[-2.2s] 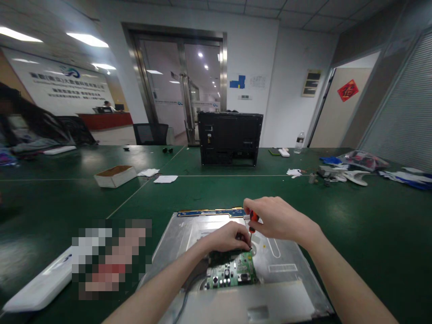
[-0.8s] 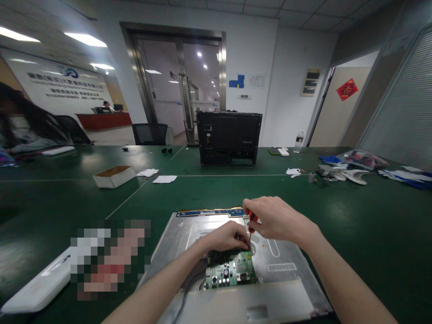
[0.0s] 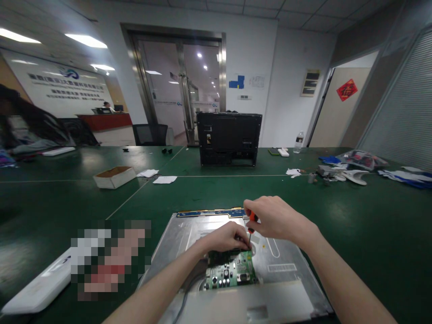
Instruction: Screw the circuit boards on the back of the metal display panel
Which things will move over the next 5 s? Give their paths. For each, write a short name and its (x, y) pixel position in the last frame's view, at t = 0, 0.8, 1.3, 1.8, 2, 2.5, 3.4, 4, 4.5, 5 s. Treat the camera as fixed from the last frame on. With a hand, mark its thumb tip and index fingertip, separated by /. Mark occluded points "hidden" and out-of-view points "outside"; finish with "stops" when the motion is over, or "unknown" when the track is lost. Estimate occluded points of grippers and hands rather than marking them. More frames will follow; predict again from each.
orange and black screwdriver: (252, 224) (252, 223) (256, 219) (260, 216) (261, 216) (263, 217) (266, 224) (274, 232) stops
left hand: (250, 252)/(255, 252) (248, 252)/(255, 251) (247, 249)/(252, 248) (219, 222)/(218, 224) (217, 233)/(218, 231) (219, 237)/(221, 241) (233, 244)/(233, 247) (251, 279)/(254, 286) (252, 277)/(254, 284) (251, 281)/(255, 282)
right hand: (253, 222)/(251, 218) (252, 222)/(250, 218) (254, 219)/(254, 213) (259, 216)/(260, 210) (260, 217)/(262, 211) (261, 217)/(263, 211) (265, 225)/(265, 218) (274, 233)/(270, 226) stops

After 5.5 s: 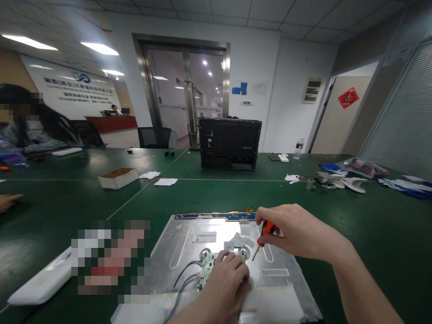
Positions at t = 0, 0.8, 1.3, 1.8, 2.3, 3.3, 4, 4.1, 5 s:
orange and black screwdriver: (265, 235) (258, 255) (255, 260) (254, 261) (254, 258) (253, 260) (250, 261) (252, 260) (253, 257)
right hand: (263, 239)/(259, 229) (262, 258)/(251, 249) (258, 262)/(251, 255) (259, 261)/(252, 257) (256, 263)/(248, 254) (257, 263)/(251, 255) (255, 264)/(249, 259) (253, 260)/(250, 256) (252, 259)/(252, 255)

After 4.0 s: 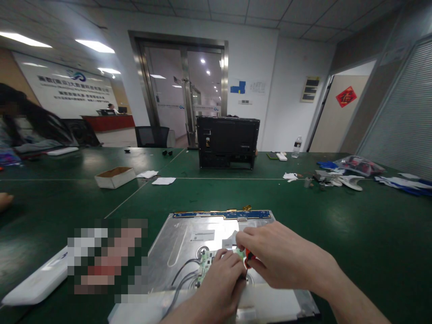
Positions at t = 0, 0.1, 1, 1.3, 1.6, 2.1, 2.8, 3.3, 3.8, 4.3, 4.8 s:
right hand: (252, 261)/(247, 256) (251, 257)/(247, 253) (250, 256)/(249, 252) (255, 259)/(251, 254) (249, 256)/(251, 250) (252, 254)/(250, 248) (251, 255)/(247, 247) (250, 256)/(245, 245) stops

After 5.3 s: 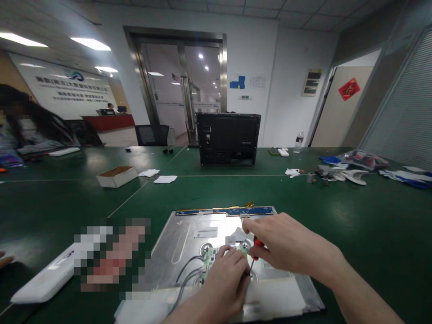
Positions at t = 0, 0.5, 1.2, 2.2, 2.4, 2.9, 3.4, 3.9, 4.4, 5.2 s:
right hand: (256, 248)/(249, 238) (257, 250)/(250, 241) (260, 259)/(249, 247) (257, 253)/(250, 243) (262, 253)/(249, 246) (256, 255)/(248, 246) (258, 255)/(249, 247) (261, 255)/(249, 247) (263, 254)/(253, 247) (261, 255)/(254, 246)

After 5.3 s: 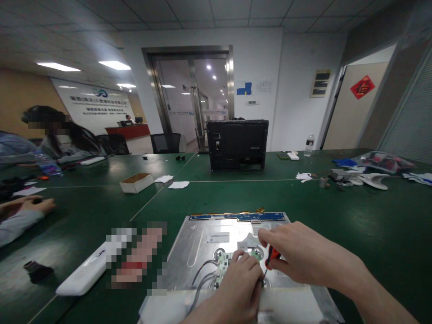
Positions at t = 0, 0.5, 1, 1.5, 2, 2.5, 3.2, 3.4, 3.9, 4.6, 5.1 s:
right hand: (274, 259)/(269, 253) (266, 259)/(262, 255) (264, 252)/(264, 250) (267, 254)/(266, 250) (266, 258)/(266, 253) (268, 259)/(265, 251) (267, 256)/(265, 251) (268, 263)/(266, 254) (268, 261)/(263, 251) (272, 263)/(262, 254) (274, 266)/(263, 256)

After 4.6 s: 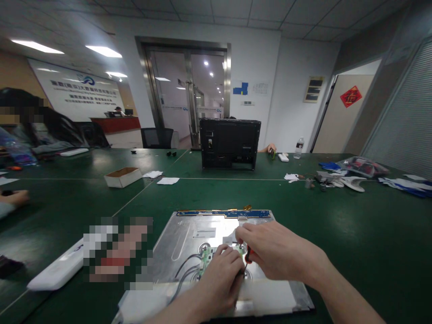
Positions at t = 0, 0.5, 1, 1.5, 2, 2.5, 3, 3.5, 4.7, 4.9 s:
right hand: (253, 256)/(244, 248) (255, 259)/(245, 250) (251, 257)/(244, 248) (257, 252)/(244, 240) (250, 254)/(245, 246) (240, 243)/(247, 241) (251, 255)/(240, 246) (242, 242)/(242, 236) (238, 247)/(244, 241) (241, 244)/(245, 242)

